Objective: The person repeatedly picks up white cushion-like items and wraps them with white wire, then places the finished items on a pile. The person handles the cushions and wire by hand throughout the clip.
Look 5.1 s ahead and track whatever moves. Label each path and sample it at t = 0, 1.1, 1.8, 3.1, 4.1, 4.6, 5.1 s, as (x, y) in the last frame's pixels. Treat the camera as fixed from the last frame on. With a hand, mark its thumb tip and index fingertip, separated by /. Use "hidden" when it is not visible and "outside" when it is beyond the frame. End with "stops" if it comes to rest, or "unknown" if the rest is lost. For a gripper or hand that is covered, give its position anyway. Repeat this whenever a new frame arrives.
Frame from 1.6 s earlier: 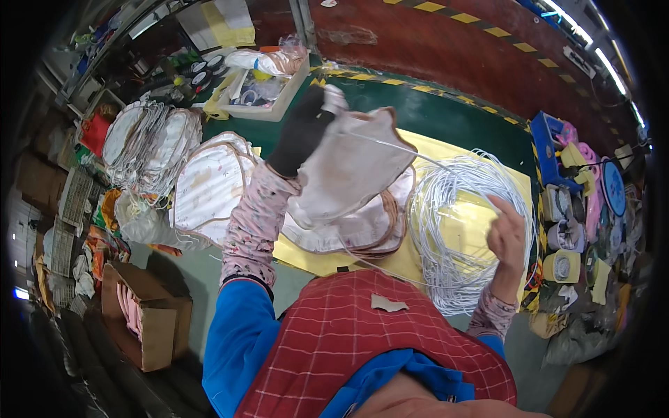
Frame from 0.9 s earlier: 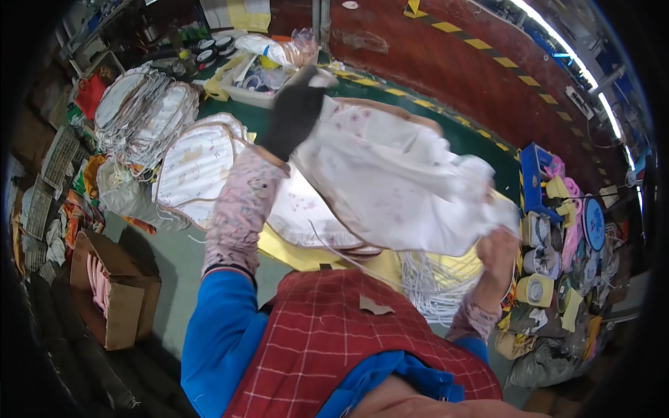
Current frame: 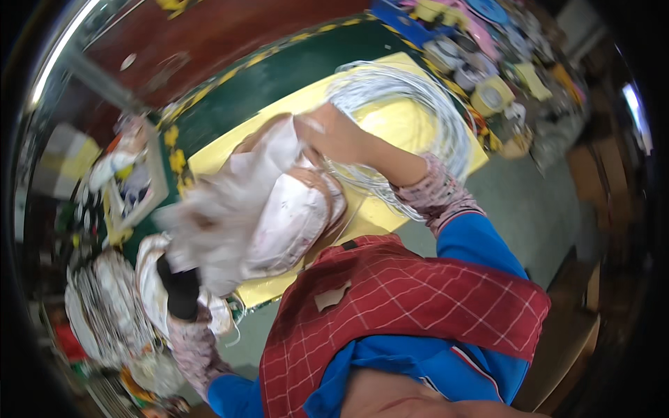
white fabric cover with brown trim: (232, 204) (165, 282) (165, 282) (165, 282) (165, 282) hidden hidden
white fabric cover with brown trim: (293, 217) (293, 217) (293, 217) (245, 186) (285, 161) (202, 154) (103, 272)
bent white wire: hidden (489, 104) (500, 87) (378, 103) (402, 104) (349, 179) hidden
left hand: (180, 252)/(176, 240) (421, 203)/(421, 175) (402, 231)/(409, 211) (200, 152)/(197, 139) (220, 192)/(204, 172) (145, 252)/(146, 245) (132, 299)/(121, 298)
right hand: (288, 130)/(290, 144) (502, 114)/(484, 111) (495, 120)/(454, 76) (412, 114)/(388, 102) (396, 125)/(377, 108) (326, 121)/(320, 144) (447, 110)/(447, 110)

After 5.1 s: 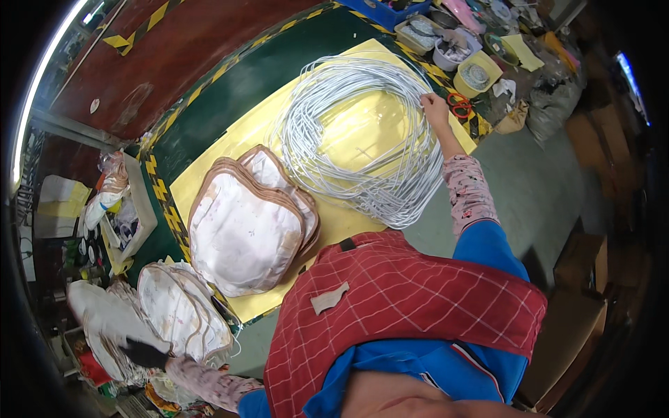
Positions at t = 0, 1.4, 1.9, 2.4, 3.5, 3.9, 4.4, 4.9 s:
white fabric cover with brown trim: (113, 317) (167, 320) (167, 320) (167, 320) (167, 320) (167, 320) hidden hidden
white fabric cover with brown trim: (243, 232) (259, 229) (219, 222) (178, 274) (212, 228) (201, 257) (123, 276) (168, 313)
bent white wire: (426, 96) (325, 97) (319, 96) (250, 148) (234, 190) (203, 213) hidden hidden
left hand: (143, 336)/(134, 337) (217, 191)/(214, 187) (160, 211)/(160, 201) (219, 192)/(214, 188) (186, 250)/(156, 229) (167, 299)/(157, 284) (144, 328)/(137, 329) (223, 252)/(209, 244)
right hand: (416, 95)/(415, 95) (351, 114)/(339, 98) (359, 104)/(335, 97) (290, 170)/(250, 155) (260, 206)/(243, 193) (192, 213)/(201, 211) (385, 99)/(387, 95) (410, 85)/(413, 82)

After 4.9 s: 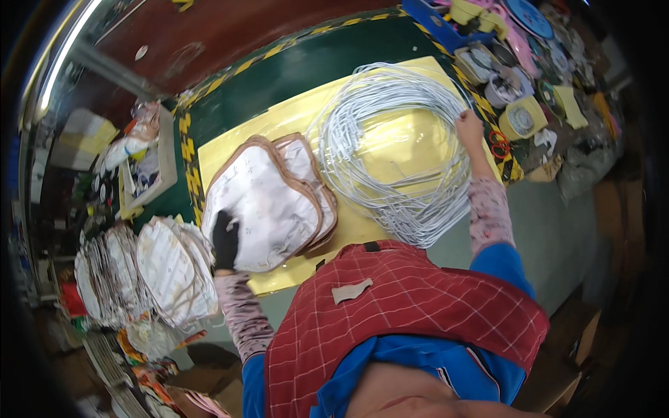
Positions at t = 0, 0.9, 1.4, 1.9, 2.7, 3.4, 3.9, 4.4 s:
white fabric cover with brown trim: (261, 207) (261, 207) (261, 207) (272, 206) (176, 234) (256, 163) (253, 227) (173, 193)
bent white wire: (463, 110) (392, 94) (449, 0) (357, 95) (297, 152) (387, 126) (265, 189) hidden
left hand: (235, 226)/(224, 214) (333, 241)/(341, 229) (340, 237)/(342, 227) (232, 149)/(231, 145) (199, 172)/(199, 164) (160, 187)/(150, 178) (192, 261)/(190, 248) (152, 274)/(149, 271)
right hand: (460, 115)/(463, 113) (404, 109)/(385, 94) (491, 48)/(458, 18) (386, 125)/(378, 101) (341, 162)/(313, 141) (369, 145)/(348, 127) (260, 192)/(249, 178) (356, 147)/(353, 148)

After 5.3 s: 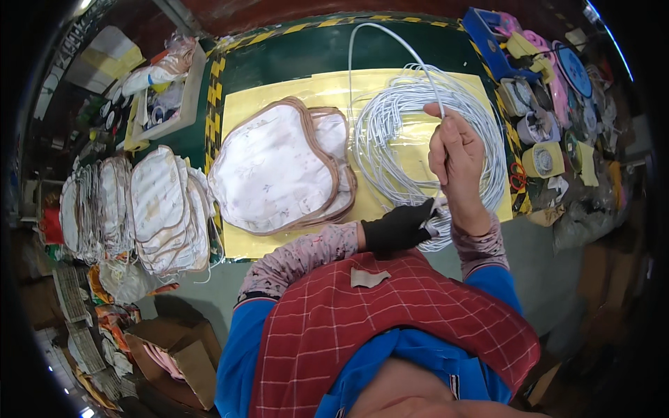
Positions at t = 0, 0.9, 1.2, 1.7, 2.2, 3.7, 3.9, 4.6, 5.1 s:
white fabric cover with brown trim: (272, 167) (279, 168) (274, 156) (256, 160) (259, 149) (251, 120) (247, 121) (154, 206) (154, 206)
bent white wire: (437, 99) (461, 104) (455, 100) (442, 95) (438, 106) (353, 100) (341, 141) hidden hidden
bent white wire: hidden hidden hidden hidden hidden hidden hidden (471, 130) (499, 92)
left hand: (429, 233)/(439, 202) (278, 117)/(275, 112) (261, 92)/(266, 91) (212, 123)/(214, 121) (202, 105)/(206, 96) (158, 188)/(163, 187) (161, 189)/(165, 183) (225, 175)/(218, 157) (432, 231)/(445, 189)
right hand: (452, 118)/(431, 110) (480, 152)/(477, 130) (475, 140)/(466, 119) (485, 142)/(463, 116) (472, 141)/(456, 114) (350, 81)/(338, 115) (347, 126)/(328, 147) (472, 130)/(464, 129) (511, 107)/(484, 101)

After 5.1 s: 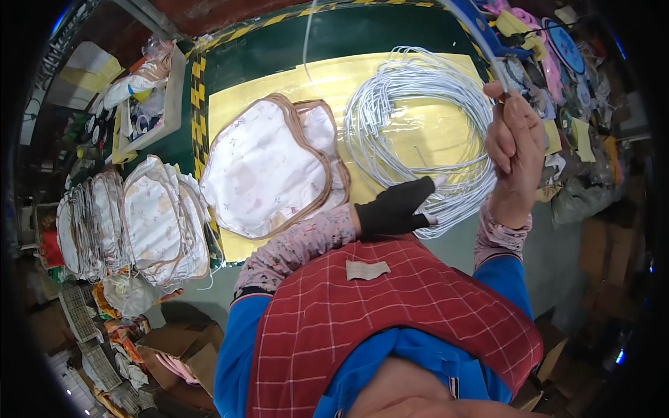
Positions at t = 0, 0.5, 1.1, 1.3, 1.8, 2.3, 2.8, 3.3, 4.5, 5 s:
white fabric cover with brown trim: (263, 169) (263, 169) (250, 148) (246, 152) (237, 148) (285, 149) (288, 157) (214, 128) (151, 229) (151, 229)
bent white wire: (500, 78) (406, 74) (426, 81) (435, 84) (444, 133) (436, 156) (331, 165) (343, 117) hidden hidden
bent white wire: hidden hidden hidden hidden hidden hidden hidden hidden (460, 147) (442, 74)
left hand: (433, 221)/(443, 178) (286, 139)/(287, 130) (199, 102)/(207, 100) (183, 126)/(183, 112) (152, 152)/(149, 137) (130, 160)/(138, 144) (267, 160)/(255, 138) (151, 220)/(147, 206) (410, 232)/(422, 210) (426, 230)/(433, 202)
right hand: (514, 95)/(483, 88) (423, 93)/(416, 80) unknown

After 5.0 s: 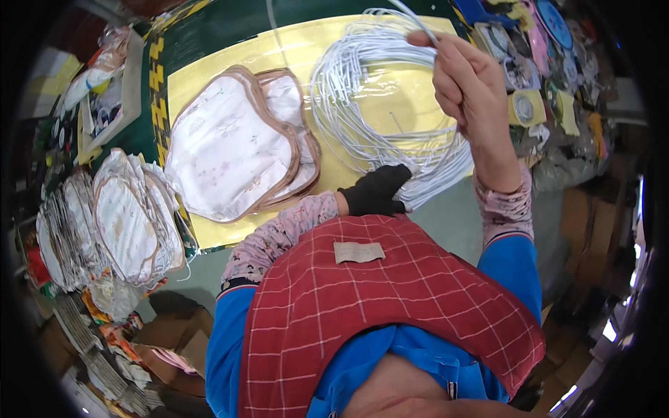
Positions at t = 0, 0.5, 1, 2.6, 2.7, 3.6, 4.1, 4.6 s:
white fabric cover with brown trim: (228, 148) (228, 148) (228, 148) (253, 142) (230, 144) (155, 121) (89, 198) (125, 242)
bent white wire: (429, 33) (461, 68) (394, 14) (388, 128) (420, 135) (299, 139) hidden hidden
left hand: (407, 206)/(414, 175) (305, 180)/(308, 171) (257, 126)/(258, 108) (178, 140)/(158, 123) (140, 143)/(129, 131) (115, 209)/(118, 196) (100, 234)/(87, 234) (344, 162)/(348, 141)
right hand: (445, 47)/(411, 40) (459, 14)/(427, 7) (423, 45)/(416, 27) (350, 145)/(322, 127) (371, 147)/(341, 130) (312, 107)/(294, 122) (469, 122)/(472, 122) (486, 112)/(483, 110)

